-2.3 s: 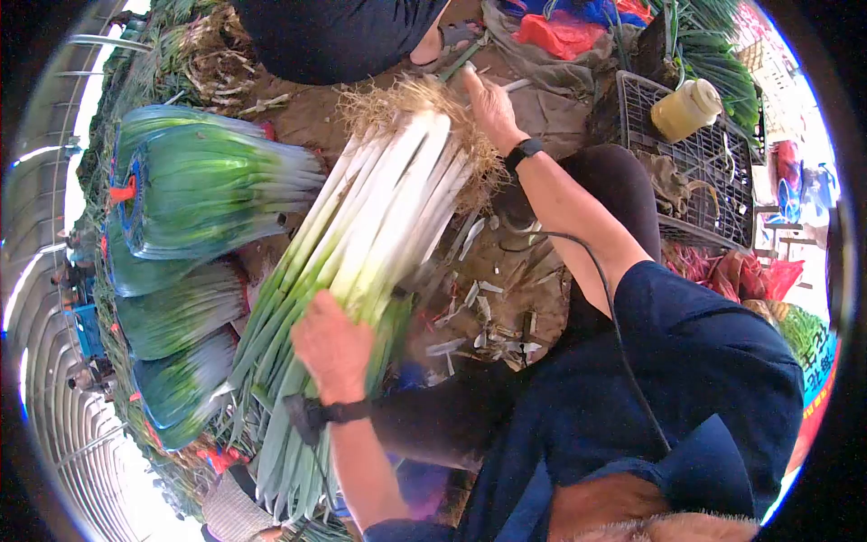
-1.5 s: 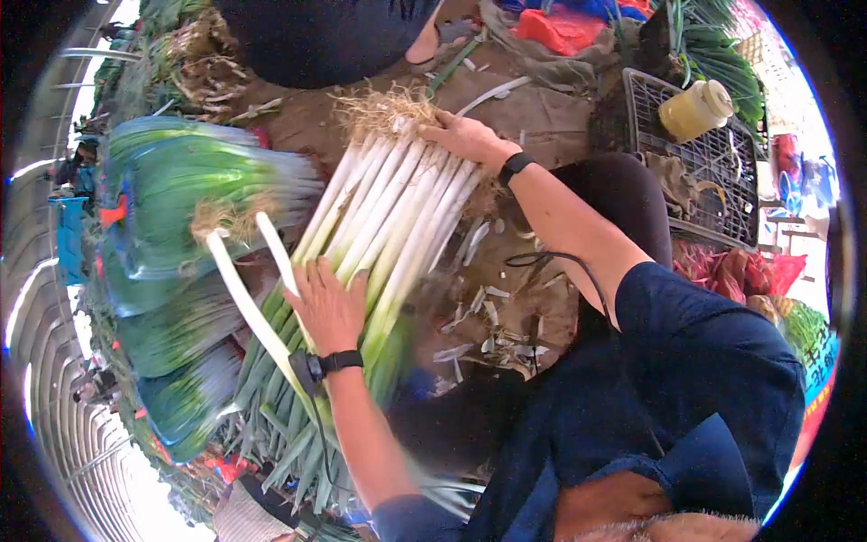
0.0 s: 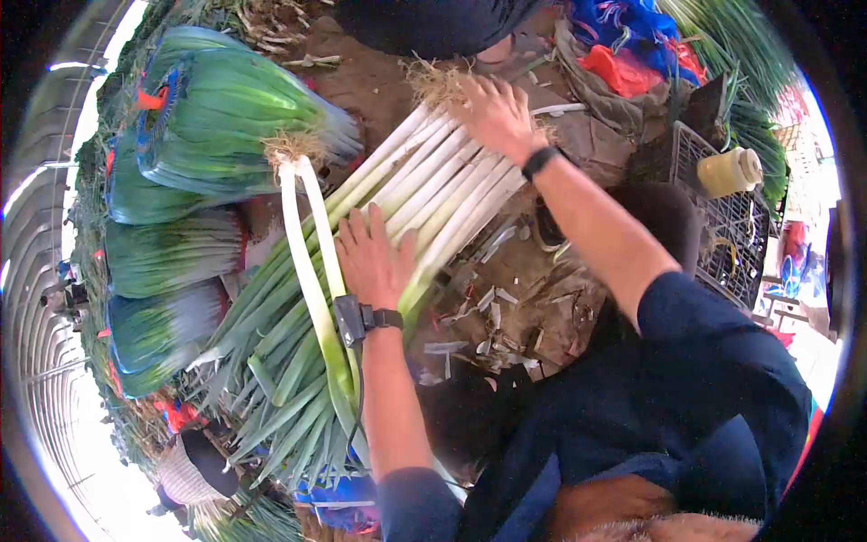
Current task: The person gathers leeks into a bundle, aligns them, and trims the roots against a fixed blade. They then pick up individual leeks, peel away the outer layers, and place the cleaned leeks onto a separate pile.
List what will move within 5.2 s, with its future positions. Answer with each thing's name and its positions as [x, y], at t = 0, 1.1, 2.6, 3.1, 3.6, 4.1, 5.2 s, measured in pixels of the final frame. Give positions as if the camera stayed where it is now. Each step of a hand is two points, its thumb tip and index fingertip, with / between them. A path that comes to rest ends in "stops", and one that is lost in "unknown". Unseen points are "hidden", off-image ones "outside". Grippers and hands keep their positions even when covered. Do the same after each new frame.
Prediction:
small bunch of leeks: [393, 210] [397, 192] hidden hidden hidden hidden hidden
single leek: [317, 305] [317, 305] [300, 207] [353, 172] [325, 195] [334, 194] hidden
single leek: [336, 285] [336, 285] [336, 285] [336, 285] [336, 285] [336, 285] [331, 237]
left hand: [404, 235]/[368, 207] [385, 190]/[349, 170] [301, 228]/[285, 219] [365, 190]/[350, 170] [315, 225]/[302, 204] [321, 207]/[311, 196] [319, 288]/[315, 230]
right hand: [449, 113]/[461, 81] [437, 130]/[440, 96] [382, 178]/[389, 158] [407, 175]/[407, 169] [416, 122]/[410, 111] [416, 121]/[413, 113] [515, 124]/[517, 112]

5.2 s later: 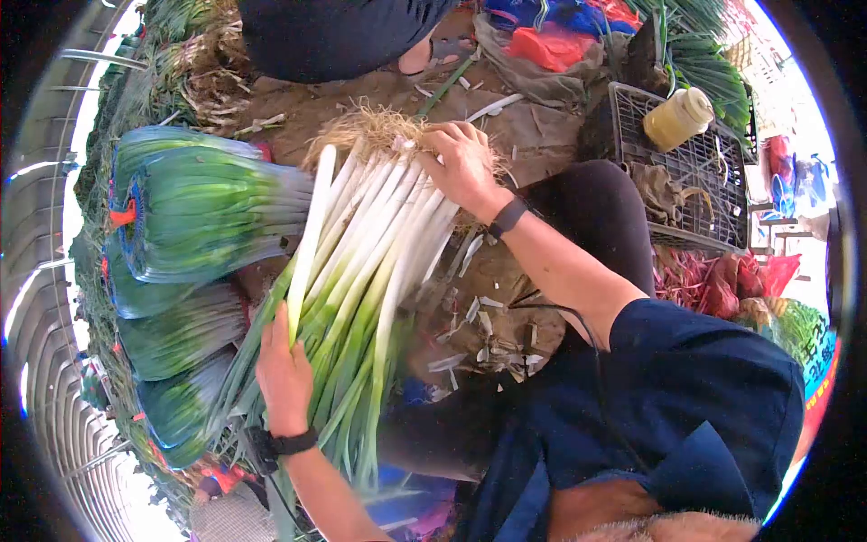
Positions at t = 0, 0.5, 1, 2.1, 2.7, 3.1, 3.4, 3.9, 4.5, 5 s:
single leek: [294, 305] [305, 242] [294, 265] [299, 259] [284, 296] [284, 296] [284, 296] [294, 271] [303, 259] hidden
left hand: [295, 349]/[277, 304] [303, 273]/[303, 243] [294, 280]/[270, 272] [300, 272]/[280, 263] [406, 414]/[382, 401] [337, 414]/[324, 398] [348, 397]/[329, 388] [284, 349]/[268, 334] [300, 297]/[279, 279] [364, 460]/[322, 466]
right hand: [424, 156]/[424, 143] [366, 143]/[361, 135] [348, 160]/[349, 157] [357, 151]/[351, 147] [358, 156]/[355, 132] [412, 221]/[418, 208] [424, 231]/[412, 218] [356, 188]/[352, 179] [360, 156]/[356, 150] [366, 113]/[347, 109]

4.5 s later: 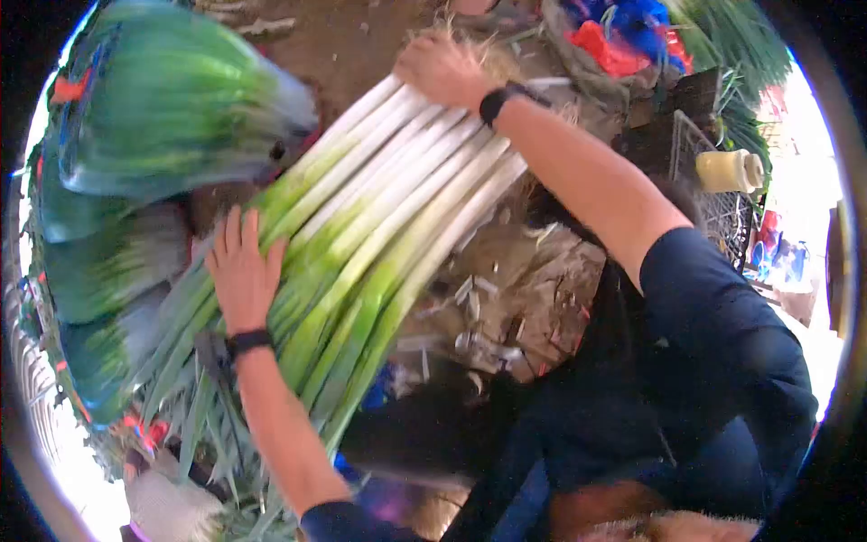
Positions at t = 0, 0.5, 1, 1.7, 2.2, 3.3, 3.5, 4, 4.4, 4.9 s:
pair of leeks: hidden hidden hidden [499, 513] [496, 505] outside outside outside [505, 490] [367, 201]
left hand: [281, 239]/[255, 209] [395, 500]/[341, 518] [527, 477]/[522, 479] [482, 505]/[472, 511] [490, 495]/[484, 496] [459, 536]/[430, 541] [465, 529]/[425, 535] [471, 498]/[436, 505] [411, 502]/[389, 480] [349, 253]/[305, 214]
right hand: [406, 77]/[400, 68] [416, 35]/[395, 23] [411, 121]/[401, 87] [391, 293]/[387, 250] [426, 337]/[422, 296] outside outside outside [588, 146]/[582, 118] [466, 67]/[471, 58]

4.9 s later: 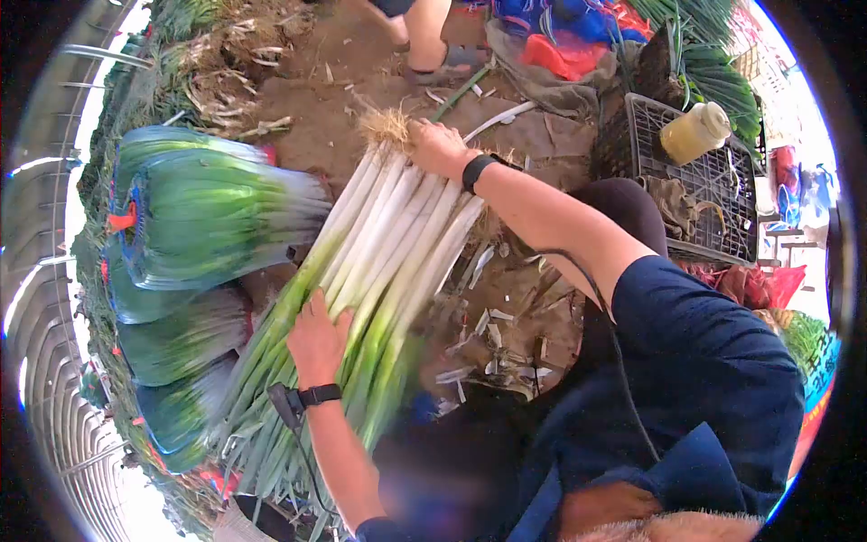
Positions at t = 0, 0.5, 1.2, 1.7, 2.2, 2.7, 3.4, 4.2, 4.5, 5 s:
pair of leeks: [345, 278] [338, 284] [318, 297] [320, 295] hidden hidden hidden hidden hidden hidden
pair of leeks: hidden hidden hidden hidden hidden hidden hidden [564, 496] [560, 489] [558, 477]
left hand: [348, 312]/[315, 291] [347, 305]/[314, 287] [328, 311]/[293, 284] [327, 312]/[282, 293] [326, 305]/[280, 292] [329, 306]/[280, 292] [323, 304]/[281, 285] [563, 494]/[557, 499] [557, 487]/[550, 490] [551, 467]/[543, 474]
right hand: [404, 148]/[409, 135] [413, 143]/[412, 135] [372, 173]/[366, 161] [366, 152]/[365, 145] [375, 146]/[381, 145] [372, 130]/[378, 127] [395, 123]/[380, 119] [417, 101]/[400, 85] [389, 204]/[387, 170] [390, 252]/[384, 220]

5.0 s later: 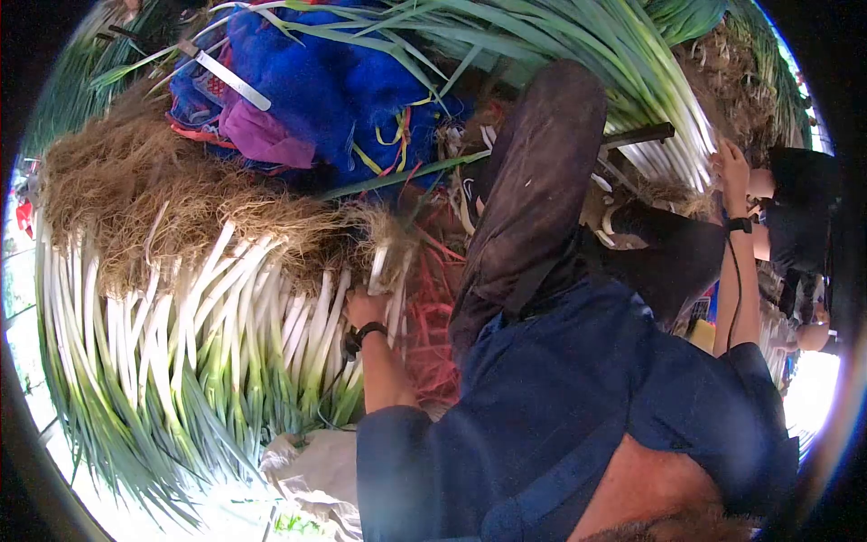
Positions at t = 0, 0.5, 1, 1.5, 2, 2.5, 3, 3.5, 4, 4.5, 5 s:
pair of leeks: [366, 312] [352, 314] [355, 319] [535, 80] [692, 84] [692, 62] [704, 88] [675, 108] [707, 182] [682, 102] [673, 97]
left hand: [387, 294]/[361, 289] [359, 288]/[345, 288] [377, 287]/[350, 273] [561, 17]/outside unknown
right hand: [720, 140]/[720, 139] [712, 150]/[708, 147] [721, 159]/[713, 158] [560, 143]/[522, 98] [613, 87]/[562, 63] [678, 67]/[628, 44] [686, 83]/[633, 52] [694, 103]/[674, 89] [754, 199]/[753, 193] [712, 163]/[713, 164] [709, 149]/[705, 155]

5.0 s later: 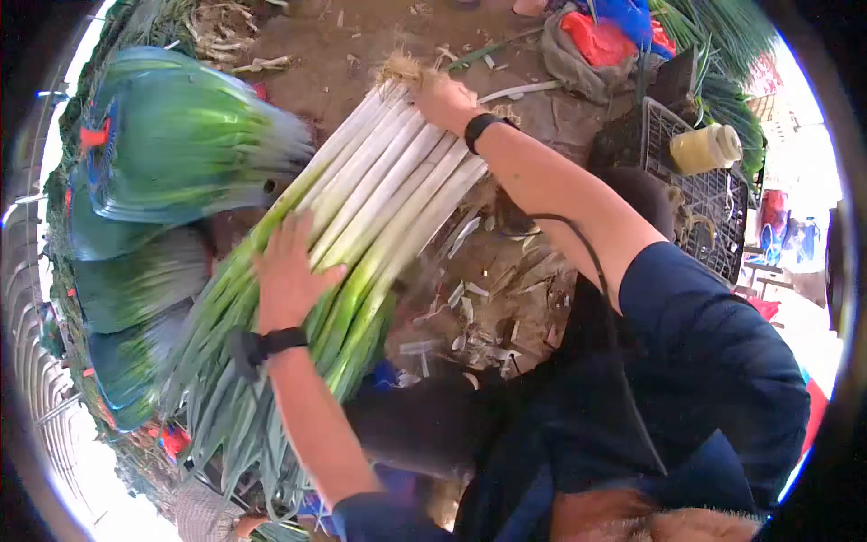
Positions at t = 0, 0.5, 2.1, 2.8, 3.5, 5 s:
left hand: [338, 273]/[309, 220] [333, 258]/[304, 209] [224, 283]/[204, 273] [510, 483]/[507, 484] [518, 437]/[515, 439] [503, 444]/[503, 444]
right hand: [413, 91]/[426, 84] [408, 88]/[424, 74] [377, 105]/[371, 84] [399, 80]/[393, 56] [395, 168]/[387, 136] [379, 315]/[387, 289]

